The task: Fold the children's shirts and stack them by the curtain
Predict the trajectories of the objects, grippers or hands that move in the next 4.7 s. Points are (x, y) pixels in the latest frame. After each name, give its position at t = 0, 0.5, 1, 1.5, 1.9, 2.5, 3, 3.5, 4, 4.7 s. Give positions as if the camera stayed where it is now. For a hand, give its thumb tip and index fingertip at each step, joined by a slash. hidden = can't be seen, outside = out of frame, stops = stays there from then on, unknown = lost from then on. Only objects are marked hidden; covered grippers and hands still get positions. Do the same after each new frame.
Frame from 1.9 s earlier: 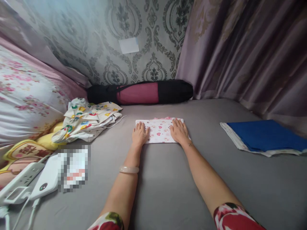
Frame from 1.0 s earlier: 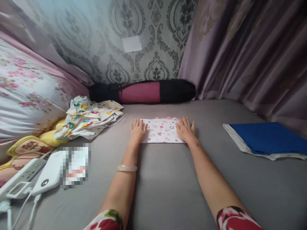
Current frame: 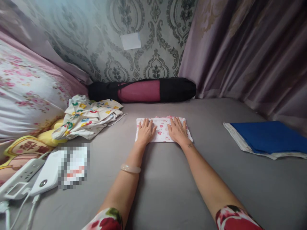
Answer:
left hand: (156, 127)/(152, 121) (158, 129)/(155, 123) (162, 129)/(160, 123) (161, 130)/(160, 124) (156, 128)/(155, 123) (143, 121)/(145, 119) (131, 122)/(133, 121) (129, 122)/(129, 122) (129, 122)/(128, 123) (124, 122)/(124, 124)
right hand: (169, 125)/(171, 119) (168, 126)/(170, 121) (164, 127)/(164, 121) (164, 128)/(164, 121) (160, 128)/(159, 122) (158, 129)/(159, 122) (151, 127)/(154, 120) (142, 127)/(145, 120) (140, 127)/(143, 121) (133, 127)/(135, 121)

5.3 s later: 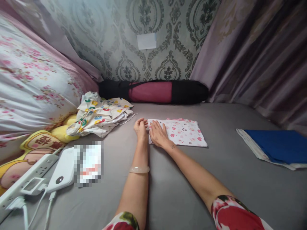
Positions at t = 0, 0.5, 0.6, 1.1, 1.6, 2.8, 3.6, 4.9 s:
left hand: (143, 122)/(143, 119) (158, 129)/(162, 124) (158, 129)/(161, 123) (165, 129)/(162, 123) (166, 130)/(163, 125) unknown

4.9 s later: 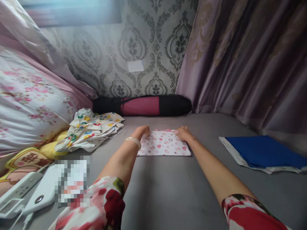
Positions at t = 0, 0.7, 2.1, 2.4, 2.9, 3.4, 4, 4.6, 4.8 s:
left hand: (147, 136)/(150, 132) (144, 131)/(145, 129) (134, 153)/(144, 146) (130, 156)/(141, 151) (148, 143)/(152, 138) (163, 145)/(162, 138) (161, 141)/(160, 136) (156, 141)/(153, 136) (154, 141)/(152, 137)
right hand: (176, 134)/(177, 132) (181, 128)/(180, 126) (189, 151)/(182, 146) (189, 156)/(179, 150) (174, 143)/(172, 143) (165, 146)/(163, 138) (164, 144)/(162, 137) (168, 142)/(167, 136) (169, 143)/(168, 137)

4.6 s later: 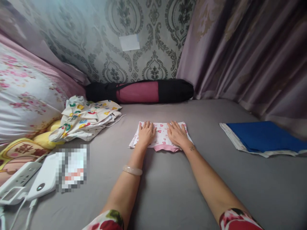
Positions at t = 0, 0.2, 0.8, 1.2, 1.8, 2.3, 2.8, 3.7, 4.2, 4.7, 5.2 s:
left hand: (156, 128)/(153, 124) (154, 129)/(151, 125) (152, 128)/(149, 124) (151, 128)/(147, 125) (145, 128)/(142, 124) (157, 128)/(152, 123) (163, 133)/(158, 127) (142, 130)/(142, 124) (130, 132)/(131, 127) (128, 132)/(128, 128) (127, 132)/(127, 128)
right hand: (168, 130)/(168, 124) (169, 131)/(168, 125) (173, 129)/(173, 123) (174, 129)/(175, 124) unknown

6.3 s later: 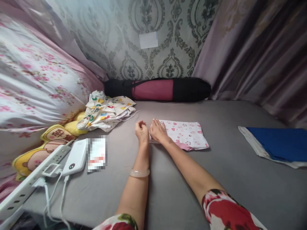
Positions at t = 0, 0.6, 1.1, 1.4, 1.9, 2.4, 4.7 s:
left hand: (142, 125)/(143, 121) (161, 131)/(164, 129) (163, 131)/(164, 128) (163, 131)/(164, 128) (163, 131)/(164, 129) (163, 131)/(164, 129) (155, 129)/(152, 131)
right hand: (151, 126)/(152, 121) (165, 128)/(165, 122) (171, 129)/(172, 123) (172, 129)/(173, 124) (179, 129)/(180, 123) (182, 130)/(183, 124) (198, 131)/(205, 134)

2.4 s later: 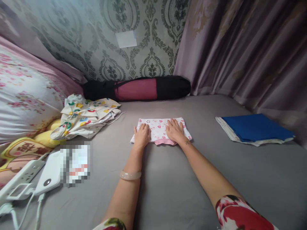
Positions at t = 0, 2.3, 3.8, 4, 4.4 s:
white children's shirt with pink print and pink collar: (161, 130) (163, 132) (275, 115) (280, 118) (278, 122)
left hand: (149, 130)/(151, 128) (141, 128)/(138, 131) (236, 116)/(235, 120) (241, 121)/(239, 124) (240, 123)/(237, 126)
right hand: (167, 126)/(168, 121) (182, 125)/(187, 127) (286, 108)/(286, 106) (290, 112)/(292, 107) (293, 116)/(296, 111)

